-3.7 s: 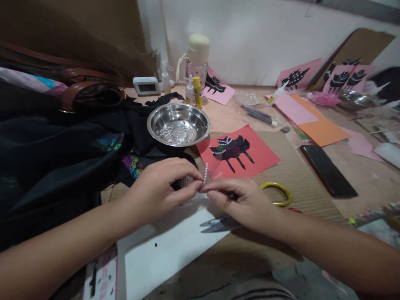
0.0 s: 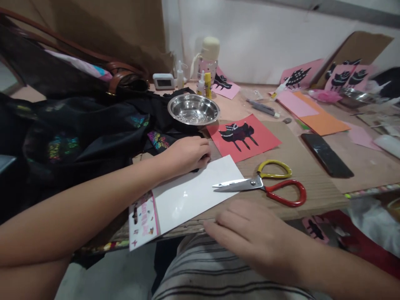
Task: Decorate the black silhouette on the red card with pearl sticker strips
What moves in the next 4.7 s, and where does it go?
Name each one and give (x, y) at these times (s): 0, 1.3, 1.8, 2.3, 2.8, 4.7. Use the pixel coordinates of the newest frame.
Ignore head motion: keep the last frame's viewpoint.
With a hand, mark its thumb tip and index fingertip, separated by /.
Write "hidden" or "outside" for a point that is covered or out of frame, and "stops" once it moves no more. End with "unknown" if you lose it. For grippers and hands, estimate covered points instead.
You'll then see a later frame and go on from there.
thin dark tweezers: (201, 232) hidden (181, 229) (220, 167) (219, 176) (211, 132)
left hand: (206, 157)/(206, 158) (205, 156)/(207, 158) (206, 156)/(206, 158) (209, 156)/(209, 157) (208, 152)/(207, 155) (205, 143)/(207, 145)
right hand: (224, 233)/(209, 232) (164, 262)/(148, 254) (198, 225)/(190, 225) (230, 168)/(222, 166) (226, 177)/(218, 174) (282, 183)/(263, 170)

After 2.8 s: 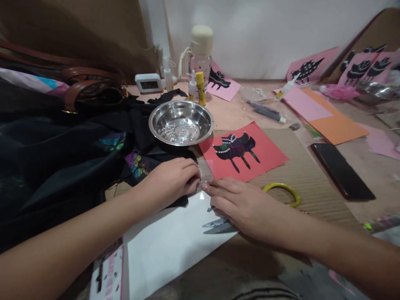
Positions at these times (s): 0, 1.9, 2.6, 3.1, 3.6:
scissors with red and yellow handles: (230, 224) (257, 218) (276, 186) (253, 183) (246, 184)
thin dark tweezers: (212, 208) (202, 153) stops
left hand: (198, 178)/(197, 179) (194, 167)/(197, 169) (193, 171)/(195, 174) (194, 175)/(197, 176) (197, 176)/(199, 179)
right hand: (220, 209)/(211, 204) (289, 216)/(265, 200) (283, 206)/(267, 183) (265, 199)/(252, 179) (261, 197)/(245, 181)

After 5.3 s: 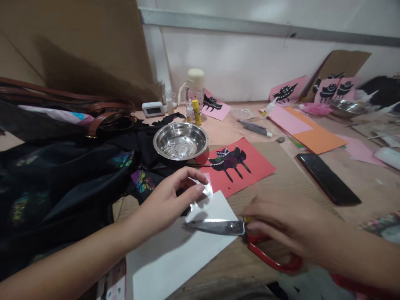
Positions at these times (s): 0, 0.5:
left hand: (204, 185)/(204, 183) (208, 193)/(209, 192)
right hand: (250, 222)/(243, 222) (208, 197)/(209, 197)

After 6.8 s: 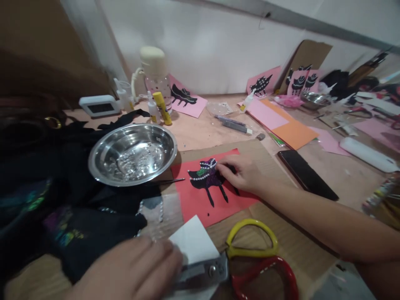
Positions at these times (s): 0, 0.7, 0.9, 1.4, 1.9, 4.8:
clear pearl sticker sheet: (160, 215) (167, 215) (167, 216) (163, 217) (162, 216) (166, 224)
right hand: (218, 167)/(216, 172) (209, 280)/(195, 268) (208, 289)/(194, 274) (177, 266)/(175, 262) (178, 267)/(175, 265) (263, 254)/(237, 237)

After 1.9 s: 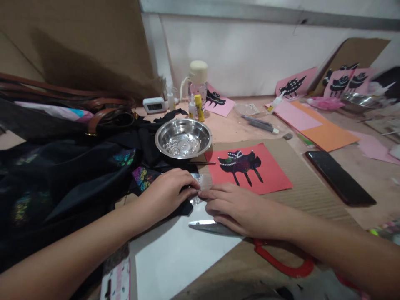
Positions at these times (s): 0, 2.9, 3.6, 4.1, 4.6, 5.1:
scissors with red and yellow handles: (236, 231) (244, 225) (276, 207) (265, 192) (249, 190) (246, 190)
right hand: (215, 218)/(211, 219) (283, 232)/(259, 214) (290, 228)/(264, 204) (274, 209)/(262, 191) (255, 207)/(246, 189) (255, 205)/(246, 191)

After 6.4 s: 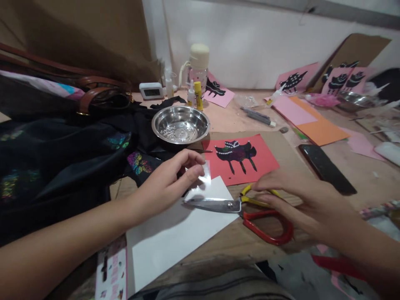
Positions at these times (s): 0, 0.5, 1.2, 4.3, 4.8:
left hand: (202, 166)/(204, 165) (214, 185)/(218, 183) (217, 215)/(217, 184) unknown
right hand: (258, 197)/(248, 195) (216, 191)/(216, 192) (242, 152)/(239, 152) (241, 150)/(235, 155) (241, 157)/(236, 156)

